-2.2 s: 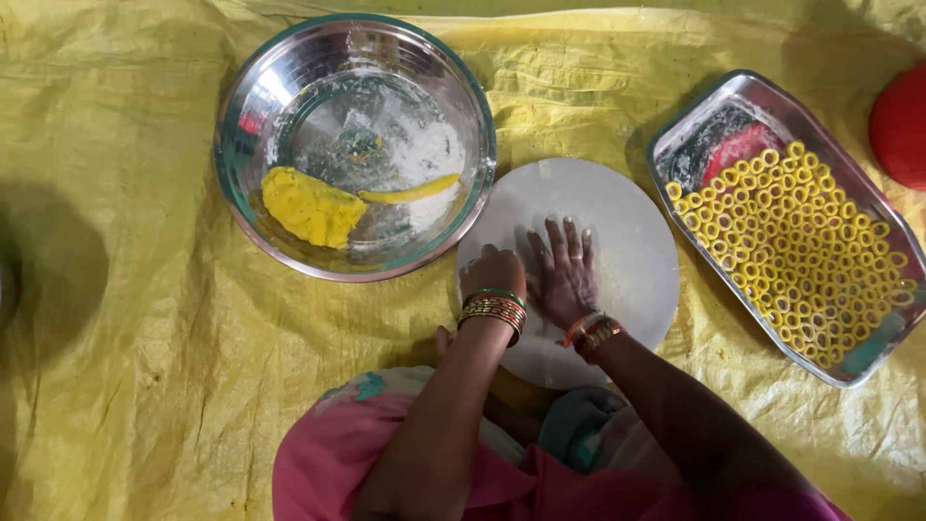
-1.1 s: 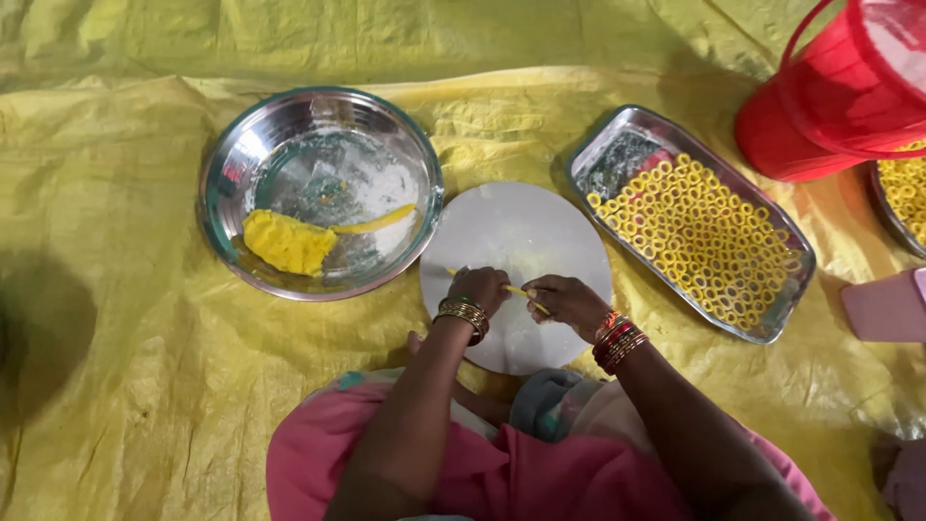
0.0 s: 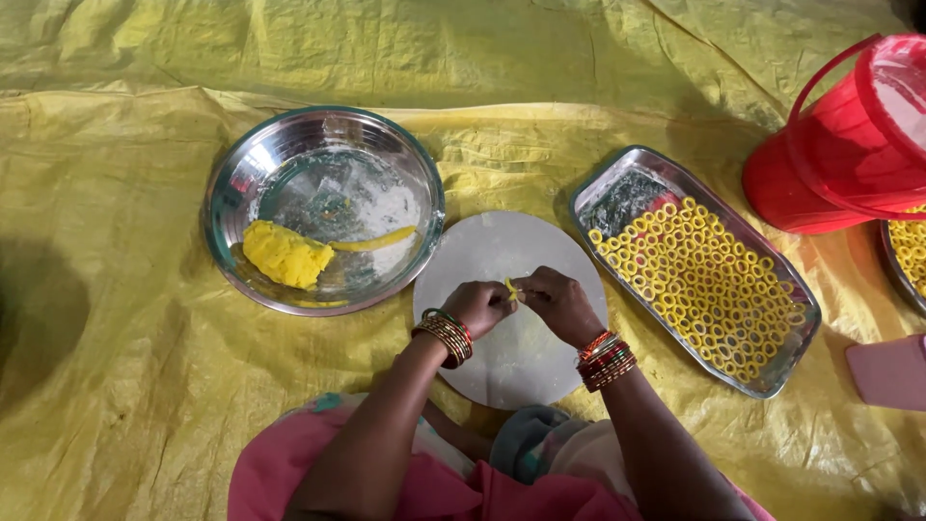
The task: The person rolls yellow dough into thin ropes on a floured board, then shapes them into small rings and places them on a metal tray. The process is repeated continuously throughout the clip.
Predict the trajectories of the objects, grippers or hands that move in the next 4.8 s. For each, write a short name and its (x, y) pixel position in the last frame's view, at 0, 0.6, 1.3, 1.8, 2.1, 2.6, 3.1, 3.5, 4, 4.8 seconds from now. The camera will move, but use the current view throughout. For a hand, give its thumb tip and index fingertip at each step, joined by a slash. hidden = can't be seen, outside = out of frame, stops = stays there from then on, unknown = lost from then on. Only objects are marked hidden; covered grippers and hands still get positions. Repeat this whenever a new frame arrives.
small yellow dough ring: (512, 289) (532, 289) (528, 287) (525, 281) stops
left hand: (517, 304)/(512, 300) (498, 296)/(500, 294) (524, 288)/(524, 278) (509, 265)/(519, 271) (524, 282)/(523, 288) (521, 271)/(520, 291) (518, 270)/(519, 287) (518, 271)/(517, 282) (516, 274)/(517, 282) (513, 265)/(512, 287)
right hand: (522, 297)/(516, 283) (546, 282)/(538, 296) (545, 277)/(535, 288) (536, 279)/(537, 270) (533, 279)/(528, 269) (529, 284)/(531, 273) (530, 283)/(532, 271) (530, 282)/(529, 269) (532, 278)/(529, 259) (528, 283)/(527, 271)

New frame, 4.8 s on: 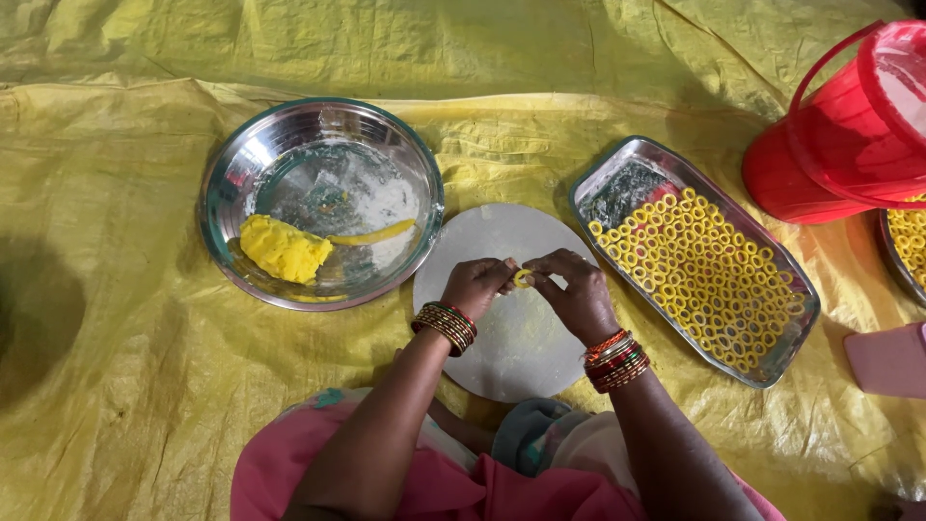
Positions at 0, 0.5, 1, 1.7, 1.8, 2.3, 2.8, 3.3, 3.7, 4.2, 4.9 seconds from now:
small yellow dough ring: (522, 278) (523, 280) (521, 282) (598, 229) (604, 224) (604, 232) stops
left hand: (514, 263)/(513, 285) (514, 267)/(514, 285) (514, 270)/(512, 281) (495, 261)/(497, 259) (493, 263)/(495, 261) (497, 264)/(490, 269) (499, 275)/(493, 269) (489, 265)/(492, 266) (488, 248)/(484, 251) (491, 277)/(480, 276) (491, 290)/(477, 280)
right hand: (530, 280)/(529, 268) (527, 281)/(526, 268) (530, 286)/(532, 277) (613, 223)/(619, 221) (608, 231)/(615, 224) (618, 233)/(611, 224) (620, 235)/(612, 213) (624, 233)/(615, 212) (500, 299)/(495, 282) (512, 312)/(510, 295) (526, 268)/(535, 248)

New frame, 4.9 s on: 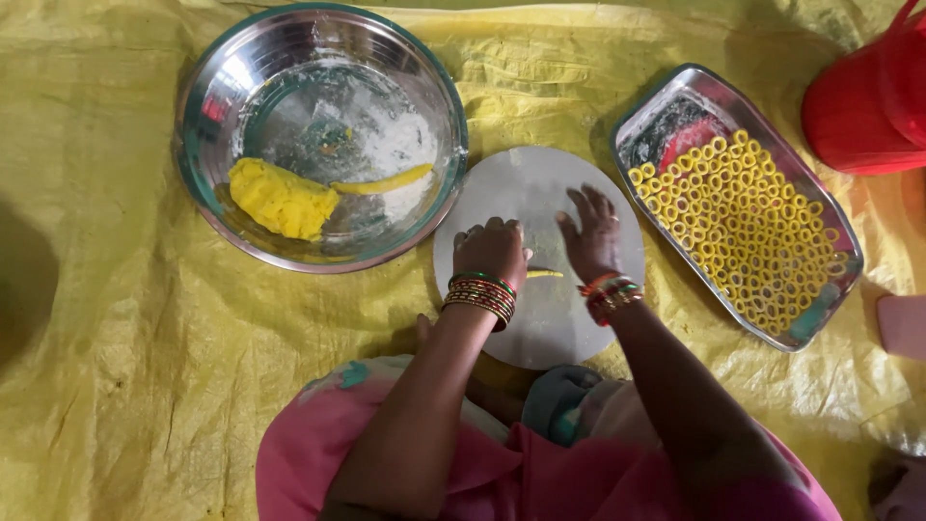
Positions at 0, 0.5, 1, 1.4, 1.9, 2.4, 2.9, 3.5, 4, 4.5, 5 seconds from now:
yellow dough rope: (540, 274) hidden hidden hidden hidden hidden (535, 244) hidden hidden hidden (538, 248)
left hand: (528, 252)/(512, 237) (536, 249)/(519, 234) (535, 247)/(516, 230) (535, 242)/(515, 218) (536, 245)/(515, 229) (533, 246)/(515, 230) (530, 247)/(513, 229) stops
right hand: (562, 217)/(573, 192) (514, 230)/(525, 186) (537, 254)/(540, 207) (494, 263)/(504, 221) (503, 275)/(515, 230) (523, 227)/(533, 182) (526, 189)/(548, 151) (526, 249)/(531, 202) (519, 220)/(532, 177) (524, 230)/(538, 185) (533, 199)/(547, 169)

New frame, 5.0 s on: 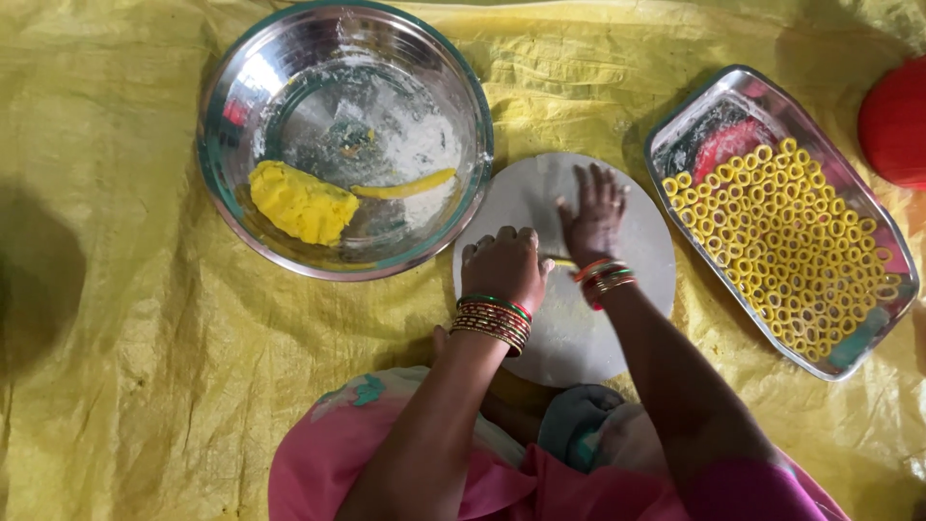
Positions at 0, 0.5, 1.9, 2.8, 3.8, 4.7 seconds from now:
yellow dough rope: (561, 262) (558, 264) (686, 317) (611, 290) (522, 298) (522, 298)
small yellow dough ring: hidden hidden hidden (688, 272) (631, 276) (626, 287)
left hand: (550, 263)/(528, 245) (543, 271)/(530, 250) (622, 309)/(615, 291) (590, 287)/(589, 274) (617, 287)/(623, 260) (625, 290)/(625, 274)
right hand: (558, 208)/(574, 176) (568, 264)/(572, 257) (720, 298)/(691, 287) (687, 290)/(691, 277) (656, 282)/(638, 283) (645, 294)/(632, 290)

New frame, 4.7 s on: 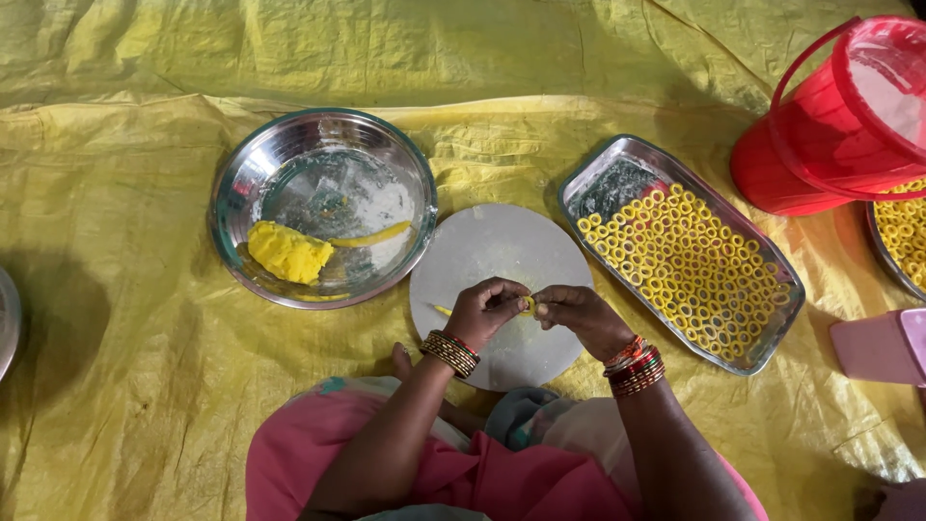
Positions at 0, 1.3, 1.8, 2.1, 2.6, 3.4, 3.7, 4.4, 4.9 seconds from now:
small yellow dough ring: (528, 304) (521, 308) (526, 308) (526, 310) (525, 310) (527, 310) (523, 311) (613, 224) (598, 222)
left hand: (525, 304)/(526, 295) (519, 300)/(519, 299) (523, 305)/(521, 300) (524, 305)/(526, 298) (519, 297)/(523, 296) (519, 302)/(523, 298) (519, 303)/(522, 297) (502, 283)/(496, 259) (501, 288)/(497, 270)
right hand: (542, 307)/(536, 308) (531, 302)/(528, 311) (541, 293)/(530, 308) (537, 297)/(528, 308) (539, 297)/(529, 307) (537, 297)/(528, 309) (533, 300)/(524, 310) (627, 225)/(621, 220) (613, 224)/(602, 221)

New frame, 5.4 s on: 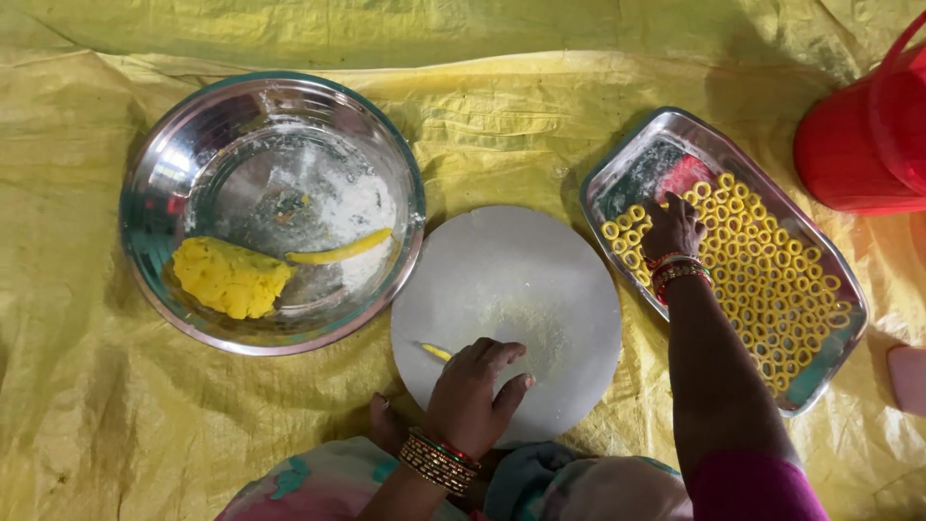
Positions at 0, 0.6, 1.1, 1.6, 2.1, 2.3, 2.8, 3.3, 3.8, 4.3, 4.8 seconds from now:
yellow dough rope: (438, 352) (438, 352) (483, 369) (535, 446) (535, 446) (535, 446) (535, 446) (545, 398) (535, 358) hidden hidden
left hand: (526, 378)/(521, 349) (518, 370)/(510, 345) (474, 320)/(473, 316) (489, 361)/(478, 359) (529, 395)/(508, 384) (568, 463)/(552, 451) (552, 427)/(540, 419) (540, 320)/(519, 335) (519, 320)/(528, 307) stops
right hand: (657, 230)/(642, 204) (664, 229)/(657, 209) (484, 366)/(488, 343) (640, 390)/(637, 377) outside outside (617, 418)/(615, 405) (566, 377)/(565, 353) (565, 316)/(562, 297) (485, 328)/(488, 289) (543, 300)/(537, 288)

